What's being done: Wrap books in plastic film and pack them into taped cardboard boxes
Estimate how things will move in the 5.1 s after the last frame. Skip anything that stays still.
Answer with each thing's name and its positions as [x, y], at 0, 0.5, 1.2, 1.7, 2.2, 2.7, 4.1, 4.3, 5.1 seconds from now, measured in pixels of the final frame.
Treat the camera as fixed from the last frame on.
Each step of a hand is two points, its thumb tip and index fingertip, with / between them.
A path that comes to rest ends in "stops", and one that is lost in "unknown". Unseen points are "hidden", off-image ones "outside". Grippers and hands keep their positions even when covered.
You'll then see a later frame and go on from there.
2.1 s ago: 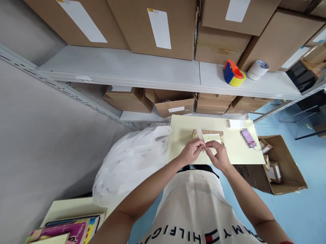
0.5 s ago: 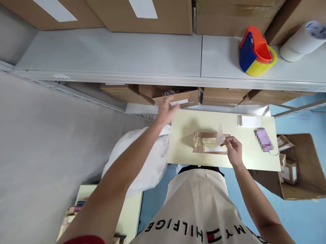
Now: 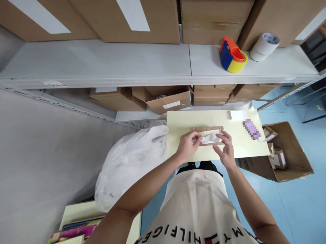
white adhesive label: [210, 137] [209, 145] [208, 136] [208, 137] [208, 136] [208, 136] [273, 159] [299, 166] hidden
small taped cardboard box: [207, 134] [207, 134] [207, 134] [207, 134] [207, 134] [207, 134] [279, 158] [311, 163] [317, 162]
left hand: [201, 138]/[200, 140] [200, 143]/[197, 145] [199, 135]/[193, 131] [203, 137]/[201, 131] [203, 157]/[206, 140] [202, 145]/[204, 132] [264, 146]/[257, 139] [293, 154]/[288, 144] [268, 148]/[265, 138]
right hand: [214, 143]/[216, 138] [219, 144]/[218, 145] [216, 134]/[215, 135] [213, 137]/[210, 133] [207, 152]/[209, 138] [211, 146]/[213, 134] [292, 164]/[284, 163] [313, 178]/[311, 176] [283, 155]/[284, 148]

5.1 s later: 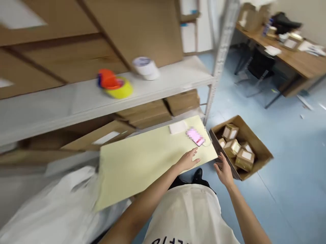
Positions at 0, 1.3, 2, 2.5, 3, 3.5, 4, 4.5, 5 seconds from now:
small pink picture book with cream back: outside outside outside outside outside outside outside [97, 200] [103, 192]
left hand: [199, 160]/[198, 148] outside unknown
right hand: [214, 163]/[219, 152] outside outside outside outside outside [57, 233]/[79, 209] [105, 179]/[116, 172] [114, 173]/[121, 167]

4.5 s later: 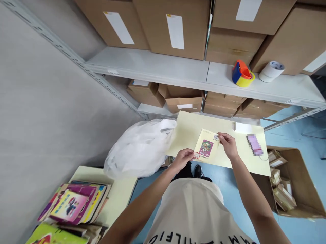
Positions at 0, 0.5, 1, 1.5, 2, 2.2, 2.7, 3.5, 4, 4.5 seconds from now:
small pink picture book with cream back: [207, 146] [206, 141] [215, 134] [215, 129] [215, 138] [213, 134] [214, 132] [204, 129] [190, 129] [188, 129]
left hand: [196, 154]/[195, 156] [196, 144]/[197, 144] [204, 139]/[204, 140] [208, 139]/[206, 136] [206, 134]/[206, 132] [204, 129]/[202, 125] [206, 140]/[206, 142] [196, 137]/[198, 137] [185, 135]/[185, 132] unknown
right hand: [219, 135]/[217, 135] [219, 135]/[219, 133] [220, 123]/[218, 122] [227, 126]/[225, 124] [221, 134]/[217, 129] [220, 133]/[219, 133] [225, 126]/[224, 124] [210, 131]/[210, 125] [194, 131]/[197, 130] [193, 134]/[195, 132]

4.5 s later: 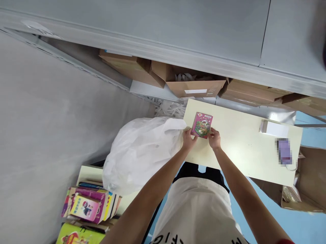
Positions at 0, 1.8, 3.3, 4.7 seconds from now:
small pink picture book with cream back: [202, 125] [198, 116] stops
orange and blue tape dispenser: hidden outside [256, 153] [256, 155]
right hand: [207, 133]/[209, 129] outside [257, 164]/[259, 156] [173, 133]/[176, 128]

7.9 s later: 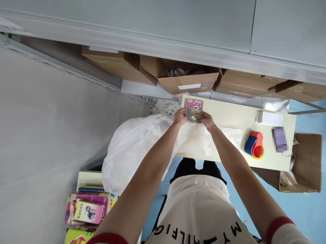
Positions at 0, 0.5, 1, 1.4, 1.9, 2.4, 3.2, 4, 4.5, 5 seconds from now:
small pink picture book with cream back: [194, 110] [218, 118] [231, 145] [231, 145] [231, 145] [233, 147] [233, 146] [228, 144] [227, 145] [215, 140]
white wrapping film sheet: [210, 141] [210, 141] [210, 141] [210, 141] [209, 140] [214, 144] [217, 143] [215, 141] [219, 142] [214, 139]
left hand: [186, 115]/[188, 112] [203, 122]/[205, 118] [219, 146]/[219, 139] [221, 151]/[221, 140] [222, 152]/[222, 141] [228, 158]/[229, 146] [228, 145]/[229, 146] [216, 148]/[216, 140] [219, 144]/[221, 143] [208, 143]/[206, 138]
right hand: [198, 118]/[198, 113] [222, 125]/[223, 120] [231, 147]/[230, 143] [229, 149]/[236, 142] [230, 146]/[231, 143] [245, 149]/[237, 149] [225, 150]/[225, 147] [228, 150]/[230, 144] [222, 148]/[225, 143] [217, 150]/[219, 143]

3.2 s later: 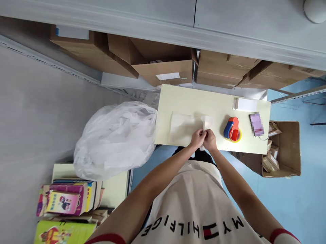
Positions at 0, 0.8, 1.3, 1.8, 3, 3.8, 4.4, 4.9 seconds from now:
small pink picture book with cream back: [206, 129] [205, 130] [201, 129] [192, 127] [176, 123] [167, 99] [168, 102] [168, 102]
white wrapping film sheet: [193, 129] [194, 129] [194, 127] [191, 126] [176, 123] [167, 99] [168, 102] [168, 102]
left hand: [205, 132]/[207, 133] [196, 137]/[197, 130] [197, 132]/[200, 131] [188, 131]/[186, 127] unknown
right hand: [203, 137]/[203, 134] [208, 138]/[211, 133] [198, 134]/[202, 130] [196, 137]/[200, 131] [181, 137]/[184, 130] [175, 116]/[178, 109] [185, 131]/[187, 125] [187, 146]/[187, 142]

